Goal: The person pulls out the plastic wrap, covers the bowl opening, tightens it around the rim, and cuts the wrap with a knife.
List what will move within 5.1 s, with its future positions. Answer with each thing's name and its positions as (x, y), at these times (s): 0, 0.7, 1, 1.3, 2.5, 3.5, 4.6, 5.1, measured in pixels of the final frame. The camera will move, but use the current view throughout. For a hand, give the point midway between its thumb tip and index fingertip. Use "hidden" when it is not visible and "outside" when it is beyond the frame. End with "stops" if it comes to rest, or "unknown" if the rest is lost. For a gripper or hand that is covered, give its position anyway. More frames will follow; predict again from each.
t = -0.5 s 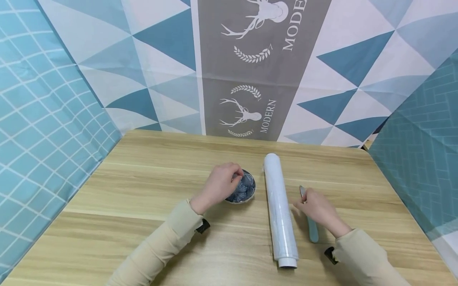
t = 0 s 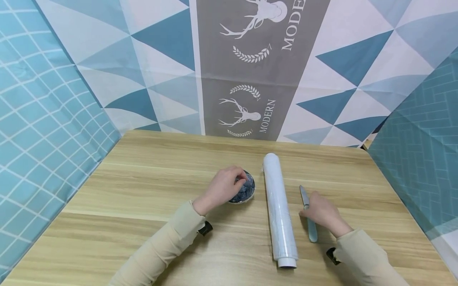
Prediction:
light blue folding knife: (309, 216) (305, 204) (294, 192) (281, 187) (260, 185) (259, 177) (259, 180) (257, 182)
left hand: (243, 181) (238, 177) (236, 172) (237, 169) (239, 178) (236, 178) (246, 184) (248, 184)
right hand: (305, 213) (304, 197) (288, 190) (275, 186) (255, 189) (254, 179) (252, 169) (253, 169)

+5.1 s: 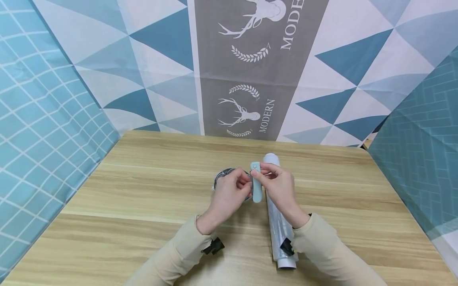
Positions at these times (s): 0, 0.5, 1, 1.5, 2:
light blue folding knife: (256, 183) (262, 184) (295, 184) (308, 187) (311, 204)
left hand: (247, 184) (251, 188) (235, 189) (230, 191) (231, 194)
right hand: (252, 169) (256, 170) (288, 168) (302, 185) (304, 196)

